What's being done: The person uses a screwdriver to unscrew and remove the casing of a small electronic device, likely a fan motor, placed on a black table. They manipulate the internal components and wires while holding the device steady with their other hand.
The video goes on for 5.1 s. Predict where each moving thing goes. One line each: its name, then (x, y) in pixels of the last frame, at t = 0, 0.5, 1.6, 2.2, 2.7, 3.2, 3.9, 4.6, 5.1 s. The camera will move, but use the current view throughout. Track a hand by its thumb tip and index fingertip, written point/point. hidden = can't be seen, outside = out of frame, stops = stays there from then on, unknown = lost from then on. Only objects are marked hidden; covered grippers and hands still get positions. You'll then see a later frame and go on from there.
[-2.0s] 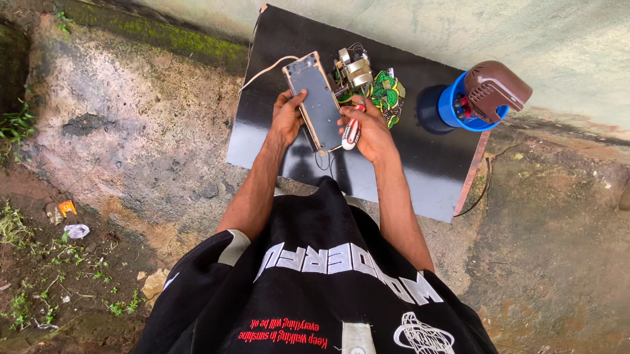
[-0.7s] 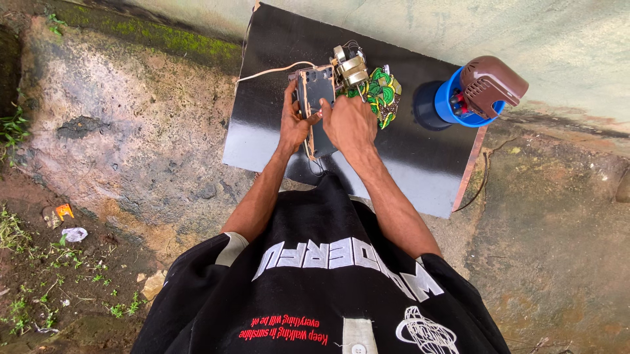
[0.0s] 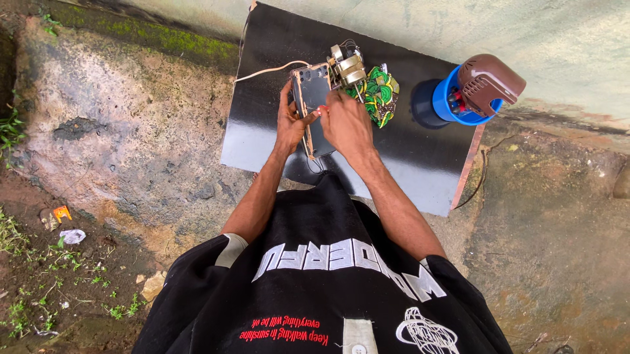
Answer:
red and white screwdriver: (322, 110) hidden hidden (320, 109) (328, 110) (326, 109) (326, 112) (330, 110) (350, 105)
right hand: (323, 110)/(331, 104) (323, 103)/(339, 110) (322, 105)/(342, 102) (320, 106)/(334, 102) (325, 110)/(331, 103) (320, 119)/(329, 93) (323, 109)/(335, 92) (322, 111)/(337, 90) (349, 108)/(357, 99)

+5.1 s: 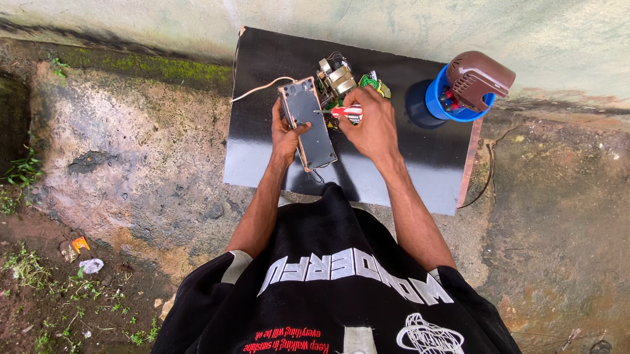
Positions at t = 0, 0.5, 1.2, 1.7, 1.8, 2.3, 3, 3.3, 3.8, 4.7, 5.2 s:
red and white screwdriver: (342, 113) (358, 109) (366, 108) (413, 118) (439, 123) (474, 125) (404, 100) (394, 107) (405, 104) (390, 101) (419, 89)
blue plastic bowl: (456, 95) (456, 95) (456, 95) (456, 95) (456, 95) (456, 95) (443, 92) (447, 96) (448, 92) (379, 89) (381, 82)
brown plastic motor cover: (479, 79) (479, 79) (479, 79) (479, 79) (479, 79) (479, 79) (479, 79) (479, 79) (479, 79) (479, 79) (394, 61)
left hand: (309, 126)/(282, 97) (307, 129)/(281, 102) (319, 97)/(322, 96) (364, 95)/(362, 103) (390, 93)/(386, 100) (430, 87)/(432, 89) (282, 98)/(281, 100) (279, 105)/(278, 107) (284, 108)/(284, 108) (321, 114)/(319, 111) (335, 113)/(335, 109)
right hand: (341, 116)/(348, 106) (356, 111)/(365, 103) (366, 110)/(375, 104) (415, 117)/(425, 116) (442, 122)/(453, 123) (479, 128)/(485, 132) (397, 116)/(407, 101) (390, 123)/(399, 107) (398, 119)/(414, 101) (381, 101)/(391, 95) (398, 79)/(401, 70)

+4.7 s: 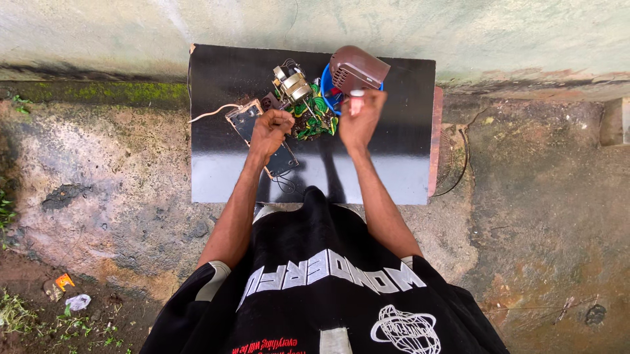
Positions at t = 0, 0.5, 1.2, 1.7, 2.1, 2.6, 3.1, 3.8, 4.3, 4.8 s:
red and white screwdriver: (356, 101) (383, 87) (391, 109) (398, 99) (401, 113) (406, 116) (365, 98) (355, 100) (343, 93) (267, 95)
brown plastic motor cover: (357, 70) (354, 63) (409, 82) (408, 93) (398, 93) stops
round brown vented plate: hidden hidden (360, 80) (355, 62) (355, 62) (349, 65) (281, 55) (258, 78) (243, 83) (243, 83)
red-handled pliers: (337, 93) (337, 93) (337, 93) (337, 93) (337, 93) (337, 93) (337, 93) (340, 97) (320, 67) (245, 70)
left hand: (292, 122)/(291, 118) (306, 119)/(306, 115) (347, 95)/(354, 83) (337, 71)/(337, 64) (339, 82)/(338, 75) (338, 85)/(336, 78) (273, 71)/(276, 64) (282, 94)/(266, 83) (301, 87)/(297, 84) (257, 93)/(246, 82)
right hand: (348, 102)/(356, 96) (361, 80)/(364, 71) (388, 112)/(388, 107) (390, 105)/(390, 97) (383, 110)/(387, 100) (390, 120)/(392, 111) (352, 101)/(353, 97) (341, 103)/(344, 104) (322, 98)/(332, 94) (256, 112)/(250, 78)

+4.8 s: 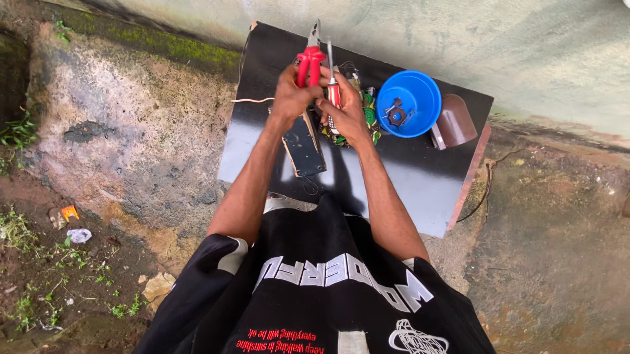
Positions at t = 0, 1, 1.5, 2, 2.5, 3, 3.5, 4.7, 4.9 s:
red and white screwdriver: (334, 90) (349, 100) (333, 111) (340, 132) (338, 135) (337, 119) (336, 126) (332, 131) (331, 130)
red-handled pliers: (312, 57) (277, 61) (266, 66) stops
left hand: (322, 85)/(312, 71) (286, 86)/(263, 66) (298, 123)/(276, 119) (306, 119)/(296, 113) (312, 123)/(303, 116) (311, 127)/(308, 121) (310, 122)/(308, 118) stops
right hand: (318, 104)/(322, 69) (337, 108)/(346, 91) (326, 121)/(334, 100) (342, 138)/(341, 127) (336, 139)/(341, 124) (331, 117)/(343, 114) (330, 126)/(336, 121) (334, 138)/(338, 121) (333, 139)/(338, 122)

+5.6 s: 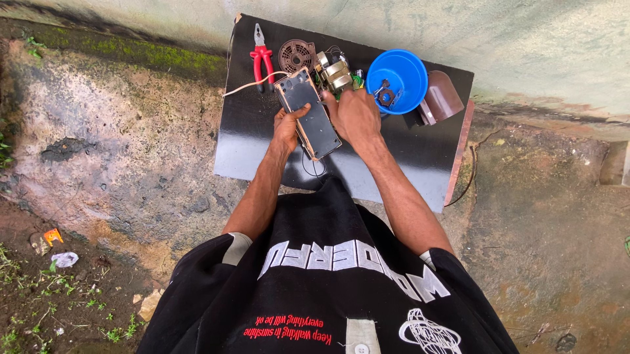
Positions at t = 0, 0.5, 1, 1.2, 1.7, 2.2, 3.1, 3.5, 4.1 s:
right hand: (326, 98)/(344, 113) (331, 102)/(325, 98) (335, 106)/(336, 92) (331, 104)/(351, 81) (348, 109)/(337, 101) (347, 113)/(335, 103) (334, 100)/(349, 84) (340, 108)/(344, 92) (340, 114)/(342, 90)

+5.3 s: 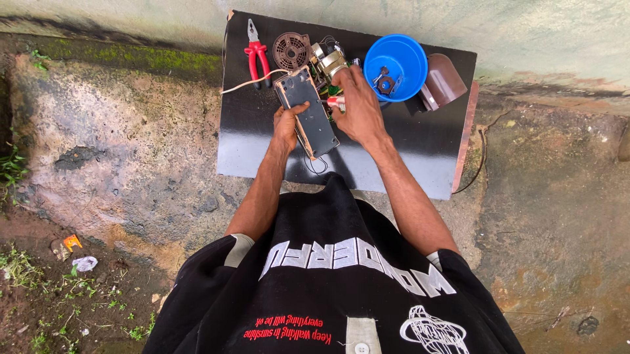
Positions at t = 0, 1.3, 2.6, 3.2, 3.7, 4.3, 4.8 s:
red and white screwdriver: (335, 101) (340, 102) (386, 95) (435, 89) (418, 96) (408, 95) (401, 92)
blue plastic bowl: (396, 68) (396, 68) (396, 68) (396, 68) (386, 62) (387, 60) (398, 55)
left hand: (307, 104)/(303, 102) (307, 107)/(302, 103) (339, 75)/(340, 74) (373, 67)/(375, 69) (363, 62)/(365, 60) (360, 71)/(360, 71) (319, 73)/(317, 69)
right hand: (334, 107)/(336, 81) (330, 102)/(347, 84) (390, 93)/(393, 92) (431, 94)/(428, 85) (401, 94)/(407, 96) (392, 93)/(400, 95) (386, 88)/(390, 90)

